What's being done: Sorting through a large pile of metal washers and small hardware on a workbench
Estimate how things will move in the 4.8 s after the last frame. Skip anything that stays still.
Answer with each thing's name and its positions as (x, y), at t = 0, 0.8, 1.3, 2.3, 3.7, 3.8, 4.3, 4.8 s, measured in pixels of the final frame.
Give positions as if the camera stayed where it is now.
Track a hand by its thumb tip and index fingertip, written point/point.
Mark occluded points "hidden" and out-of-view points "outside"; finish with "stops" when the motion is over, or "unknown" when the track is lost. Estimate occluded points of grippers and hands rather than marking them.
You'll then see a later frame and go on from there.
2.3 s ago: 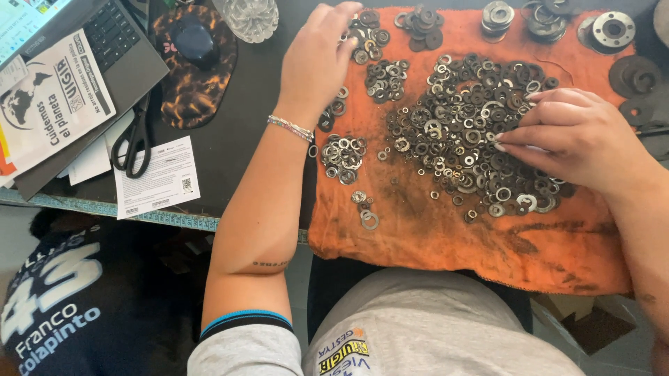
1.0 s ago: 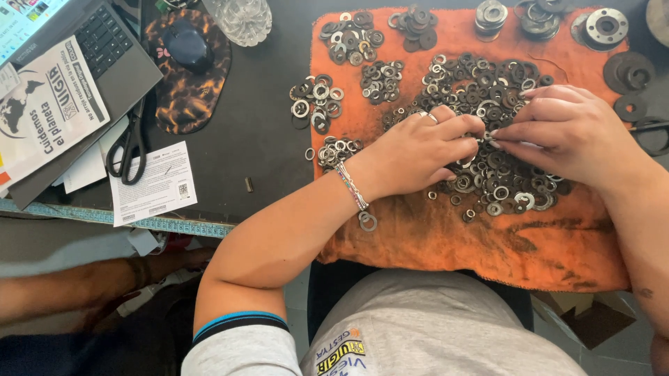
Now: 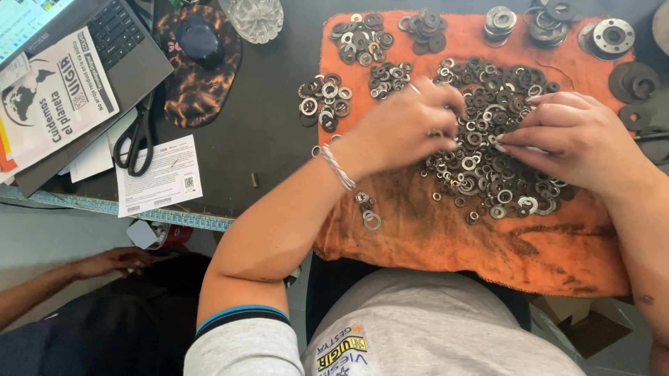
dark metal washer: hidden hidden hidden hidden (409, 90) (397, 91) (375, 67) (350, 36)
left hand: (455, 148)/(443, 141) (333, 36)/(336, 31) (387, 59)/(393, 45) (432, 162)/(440, 127) (415, 98)/(411, 98) (395, 91)/(393, 96) (374, 70)/(372, 77) (345, 39)/(345, 45)
right hand: (504, 149)/(506, 142) (507, 147)/(511, 140) (497, 153)/(499, 146) (495, 136)/(503, 132) (512, 121)/(522, 115) stops

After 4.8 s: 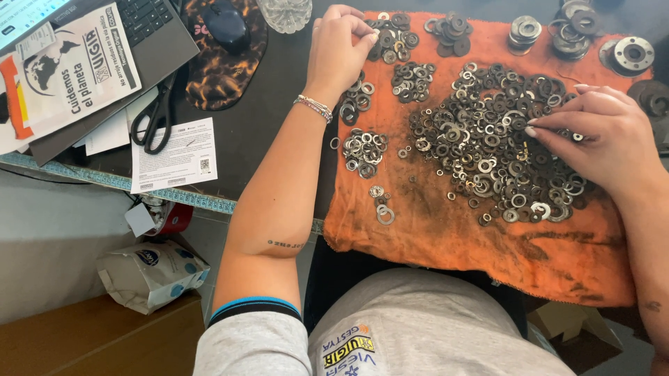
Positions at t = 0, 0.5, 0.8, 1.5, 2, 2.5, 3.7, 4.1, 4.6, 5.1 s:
small stack of silver washers: hidden hidden hidden hidden hidden hidden (527, 149) (502, 146) (511, 155) (517, 153)
left hand: (372, 35)/(370, 42) (405, 74)/(400, 77) (414, 71)/(416, 70) (442, 126)/(441, 106) (452, 136)/(479, 101) (445, 120)/(476, 91) (447, 117)/(472, 87) stops
right hand: (531, 131)/(539, 126) (529, 131)/(538, 127) (530, 132)/(538, 126) (532, 130)/(539, 124) (508, 124)/(519, 119) (534, 152)/(530, 146) (526, 157)/(539, 149) (503, 154)/(510, 147) (513, 154)/(521, 152) (519, 152)/(527, 150)

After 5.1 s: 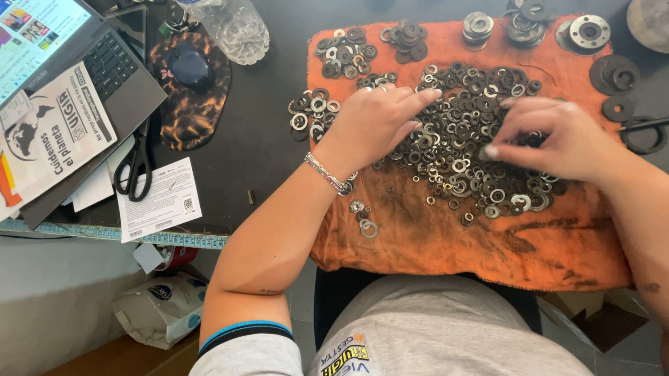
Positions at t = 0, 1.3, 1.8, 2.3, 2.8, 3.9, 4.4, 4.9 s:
small stack of silver washers: (488, 149) hidden hidden (484, 118) stops
left hand: (414, 125)/(432, 94) (412, 125)/(433, 94) (419, 148)/(441, 105) (432, 143)/(446, 71) (433, 146)/(455, 79) (409, 117)/(449, 78) (410, 119)/(451, 80) (387, 70)/(391, 54)
right hand: (490, 149)/(498, 145) (492, 137)/(494, 134) (479, 132)/(484, 126) (488, 121)/(492, 116) (486, 126)/(492, 120) (486, 128)/(493, 120) (486, 129)/(493, 122) (491, 125)/(496, 121)

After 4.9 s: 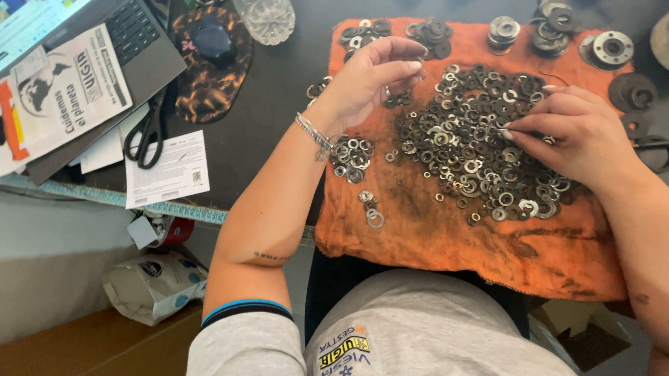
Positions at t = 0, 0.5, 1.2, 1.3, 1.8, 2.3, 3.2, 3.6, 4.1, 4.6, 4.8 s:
small silver washer: (420, 62) (401, 127) (405, 78) (401, 69) (396, 71) hidden hidden hidden hidden hidden hidden
left hand: (415, 66)/(419, 51) (404, 125)/(388, 132) (400, 83)/(404, 81) (394, 71)/(400, 68) (388, 71)/(392, 75) (400, 58)/(399, 72) (444, 123)/(452, 113) (439, 120)/(440, 117) (414, 107)/(440, 109) (423, 108)/(435, 111) (432, 120)/(430, 114)

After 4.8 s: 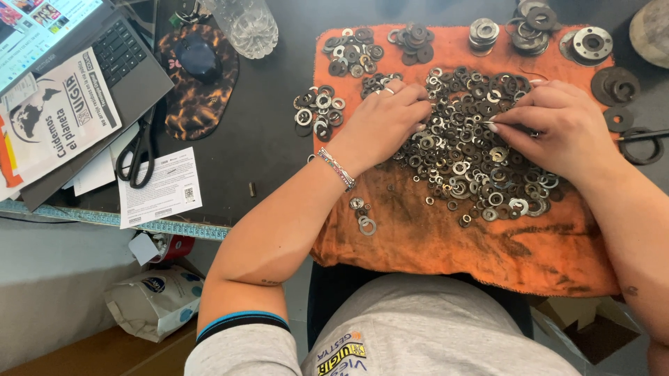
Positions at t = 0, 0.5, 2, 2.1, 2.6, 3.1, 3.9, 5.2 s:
left hand: (419, 125)/(416, 119) (423, 124)/(423, 117) (422, 117)/(413, 108) (424, 113)/(413, 104) (418, 98)/(409, 93) (433, 123)/(430, 113) (385, 95)/(379, 82) (434, 124)/(438, 114)
right hand: (493, 125)/(498, 120) (491, 126)/(497, 121) (491, 129)/(498, 125) (492, 129)/(499, 125) (492, 128)/(498, 126) (490, 130)/(497, 127) (492, 129)/(500, 127) (482, 135)/(490, 132)

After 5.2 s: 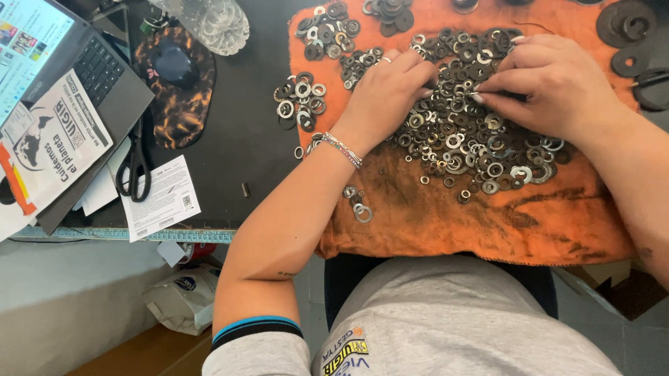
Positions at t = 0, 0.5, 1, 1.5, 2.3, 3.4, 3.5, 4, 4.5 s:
left hand: (424, 93)/(425, 81) (424, 90)/(423, 79) (367, 64)/(363, 63) (413, 98)/(411, 66) (410, 88)/(419, 63) (388, 97)/(396, 62) (387, 112)/(399, 69) (409, 93)/(419, 67) (424, 106)/(440, 63)

